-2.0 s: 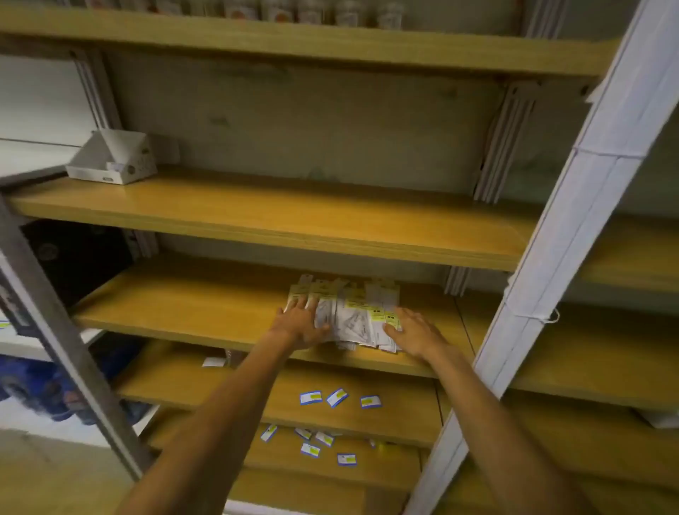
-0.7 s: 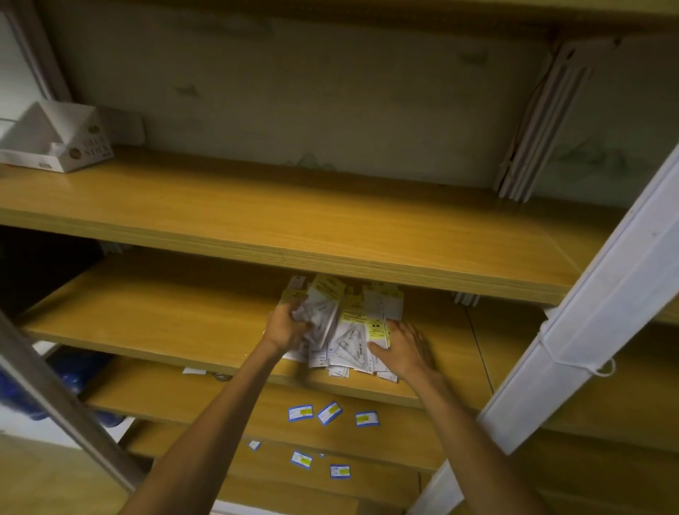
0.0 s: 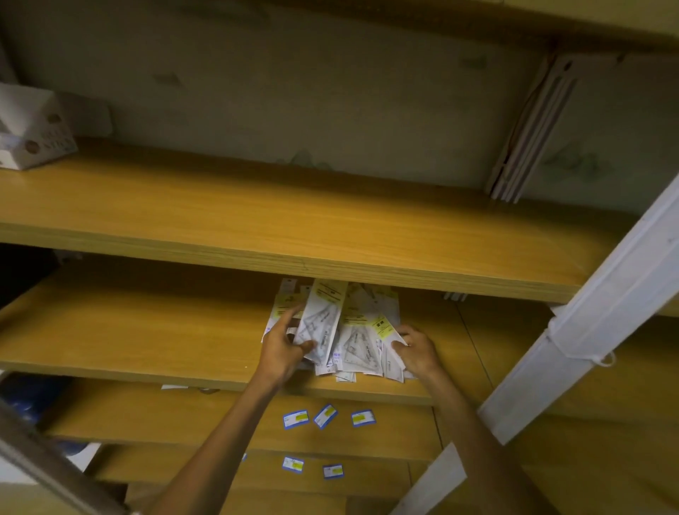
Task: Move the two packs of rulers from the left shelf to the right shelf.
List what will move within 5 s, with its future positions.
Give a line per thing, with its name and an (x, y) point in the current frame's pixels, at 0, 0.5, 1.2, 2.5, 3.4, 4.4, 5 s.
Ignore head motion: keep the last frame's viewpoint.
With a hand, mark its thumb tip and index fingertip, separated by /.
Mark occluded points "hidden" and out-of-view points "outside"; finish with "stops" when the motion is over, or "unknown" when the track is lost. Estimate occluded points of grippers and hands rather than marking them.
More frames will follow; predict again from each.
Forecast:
wide set-square pack with yellow header: (321, 321) (368, 346) (649, 498) (583, 356) (575, 368) stops
narrow ruler pack with yellow label: (384, 330) (433, 360) outside outside (655, 363) stops
left hand: (313, 343)/(305, 305) (363, 388)/(352, 347) outside/(645, 504) (610, 376)/(581, 340) (669, 403)/(639, 352) outside/(388, 456) (327, 382)/(303, 335)
right hand: (395, 343)/(392, 333) (450, 408)/(456, 370) outside outside outside (507, 488)/(474, 428) (383, 364)/(375, 331)

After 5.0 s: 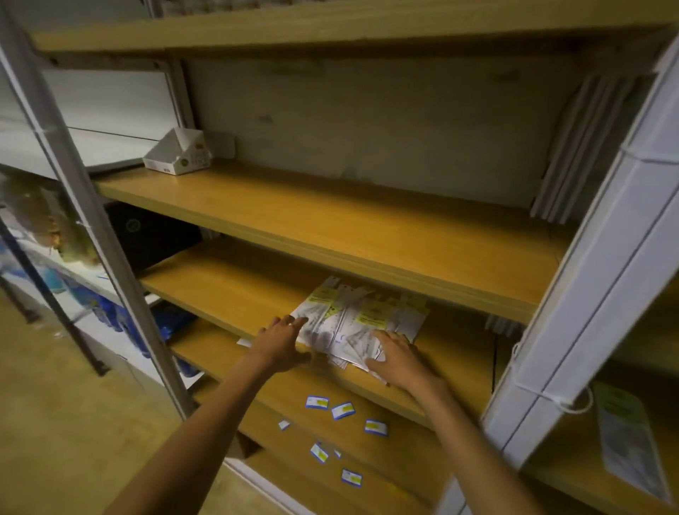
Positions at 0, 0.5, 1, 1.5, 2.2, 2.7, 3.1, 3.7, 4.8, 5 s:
wide set-square pack with yellow header: (316, 311) (316, 311) (311, 298) (299, 296) (294, 297) (300, 301) (320, 316) (437, 500) (659, 438) (661, 433)
wide set-square pack with yellow header: (366, 330) (366, 330) (366, 330) (366, 330) (371, 332) (366, 330) (386, 353) outside outside outside
left hand: (311, 354)/(307, 313) (319, 314)/(309, 285) (310, 320)/(303, 293) (292, 311)/(295, 279) (288, 316)/(291, 278) (296, 319)/(298, 281) (312, 343)/(314, 299) outside/(419, 450) (645, 466)/(634, 403) (652, 456)/(639, 406)
right hand: (365, 356)/(373, 328) (362, 327)/(374, 307) (364, 344)/(384, 327) (347, 335)/(382, 325) (348, 342)/(386, 340) (367, 346)/(380, 332) (385, 374)/(402, 354) outside outside outside

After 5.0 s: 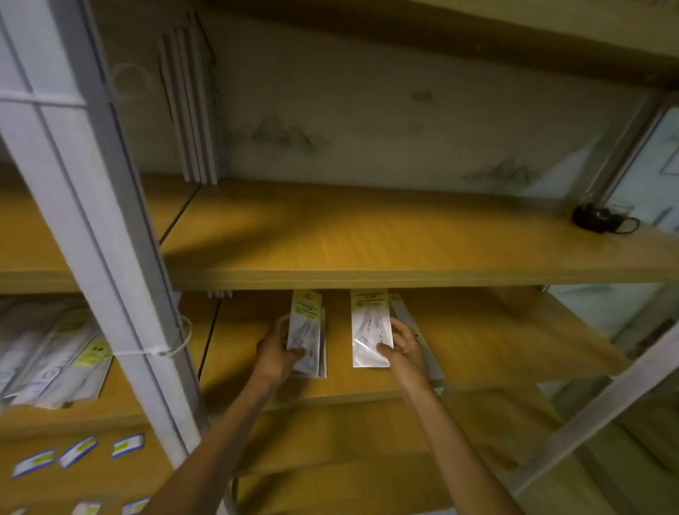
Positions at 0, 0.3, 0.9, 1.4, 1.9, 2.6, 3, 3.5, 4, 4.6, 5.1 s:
wide set-square pack with yellow header: (304, 332) (309, 336) (303, 352) hidden hidden hidden hidden hidden hidden hidden hidden
wide set-square pack with yellow header: (371, 328) (366, 321) (316, 327) (305, 343) stops
narrow ruler pack with yellow label: (98, 347) (98, 347) (98, 347) (98, 347) (98, 347) (98, 347) (98, 347) (98, 347) (94, 354) (102, 353) (116, 349)
left hand: (306, 351)/(297, 318) (308, 350)/(299, 328) (292, 359)/(272, 318) (290, 376)/(273, 330) (210, 480)/(195, 417) outside outside outside outside outside outside
right hand: (378, 349)/(386, 321) (373, 335)/(380, 311) (326, 348)/(328, 324) (333, 349)/(338, 327) (232, 432)/(236, 383) outside/(13, 436) outside/(23, 353) (48, 348)/(66, 329) (66, 359)/(83, 341) (55, 370)/(87, 360) (95, 364)/(112, 355)

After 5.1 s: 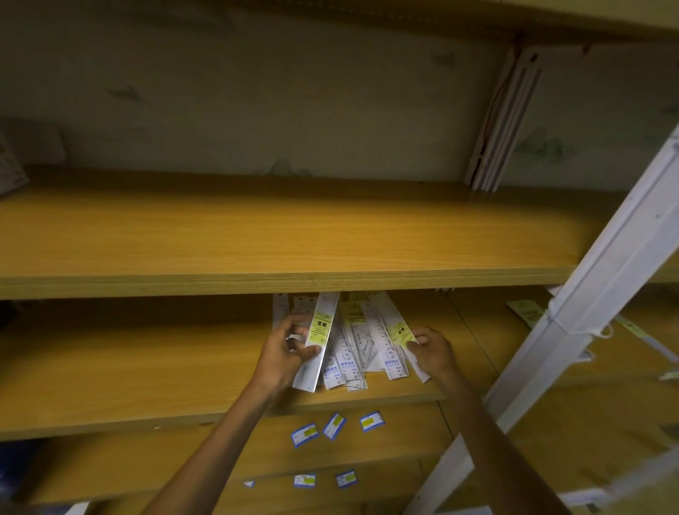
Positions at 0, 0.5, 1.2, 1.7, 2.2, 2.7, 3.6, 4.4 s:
narrow ruler pack with yellow label: (317, 339) (354, 352) (581, 454) outside (660, 341) (623, 328) (628, 320) (624, 322)
narrow ruler pack with yellow label: (400, 334) (437, 351) outside outside outside (653, 321) (665, 330) (665, 330)
left hand: (319, 349)/(312, 320) (353, 377)/(349, 335) (611, 514)/(591, 442) outside outside/(678, 326) (656, 342)/(640, 309) (664, 334)/(640, 310) (657, 344)/(624, 317)
right hand: (408, 346)/(411, 339) (447, 373)/(446, 343) outside outside outside (671, 333)/(659, 316) outside/(669, 304) outside/(666, 310)

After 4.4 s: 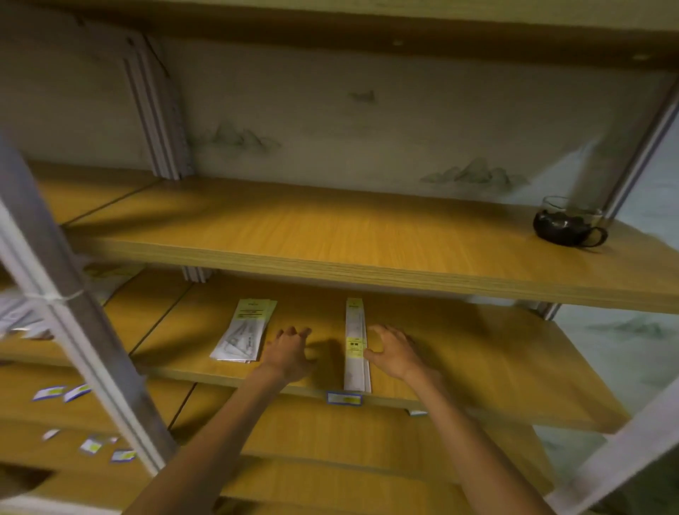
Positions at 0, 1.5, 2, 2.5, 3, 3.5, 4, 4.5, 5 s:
white ruler pack with blue print: (12, 302) (12, 302) (12, 302) (12, 302) (12, 302) outside outside outside outside
white ruler pack with blue print: (53, 308) (53, 308) (53, 308) (53, 308) (53, 309) (44, 307) (44, 306) (9, 310) outside
left hand: (319, 357)/(310, 324) outside outside/(2, 293) outside outside outside outside outside outside
right hand: (362, 351)/(369, 324) outside/(14, 311) (43, 310)/(84, 291) (41, 315)/(87, 305) (43, 325)/(78, 308) (39, 323)/(70, 306) (51, 318)/(73, 304) (21, 330)/(42, 306) outside/(1, 367)

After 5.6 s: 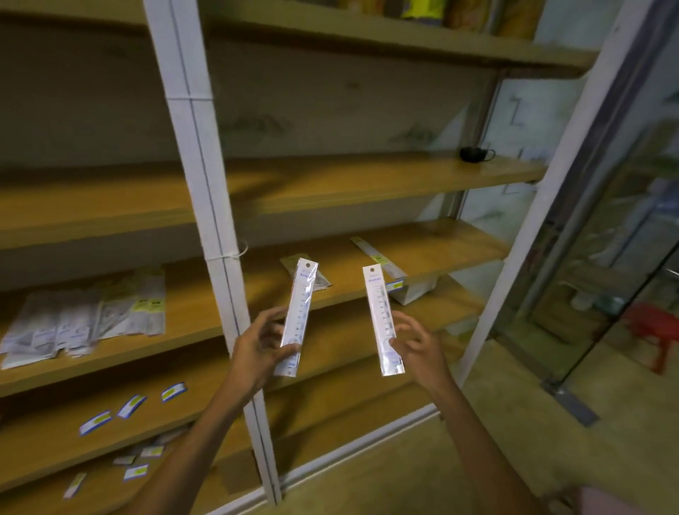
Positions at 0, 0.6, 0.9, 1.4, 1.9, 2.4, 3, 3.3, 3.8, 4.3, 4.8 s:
white ruler pack with blue print: (296, 317) (406, 247) (418, 235) (422, 235) (432, 233) (443, 241) (446, 241) (446, 241) hidden hidden hidden
white ruler pack with blue print: (383, 320) (471, 255) (472, 234) (446, 232) (446, 237) (446, 237) (446, 237) (446, 237) hidden hidden hidden
left hand: (300, 348)/(289, 308) (411, 266)/(400, 240) (420, 252)/(413, 229) (424, 248)/(417, 228) (436, 244)/(422, 228) (449, 249)/(431, 242) (423, 251)/(401, 236) (391, 273)/(365, 257) (261, 392)/(214, 379) (95, 406)/(37, 391) (63, 340)/(22, 328)
right hand: (390, 342)/(391, 315) (472, 270)/(475, 260) (473, 249)/(473, 237) (446, 244)/(442, 234) (450, 238)/(446, 227) (465, 235)/(460, 225) (446, 240)/(437, 228) (412, 253)/(400, 238) (291, 334)/(270, 314) (135, 364)/(118, 344) (103, 322)/(102, 304)

